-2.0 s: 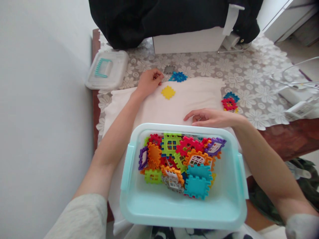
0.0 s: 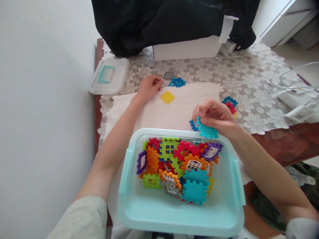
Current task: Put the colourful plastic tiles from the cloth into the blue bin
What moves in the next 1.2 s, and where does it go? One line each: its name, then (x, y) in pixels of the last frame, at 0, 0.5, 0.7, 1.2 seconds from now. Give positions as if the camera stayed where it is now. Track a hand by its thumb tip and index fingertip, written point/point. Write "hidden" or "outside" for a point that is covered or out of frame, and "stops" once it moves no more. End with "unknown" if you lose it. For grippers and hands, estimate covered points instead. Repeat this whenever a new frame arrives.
teal square plastic tile: (207, 129) (210, 129) (204, 133) (191, 142)
right hand: (200, 122)/(202, 119) (206, 123)/(209, 126) (217, 128)/(202, 127) (218, 147)/(188, 136)

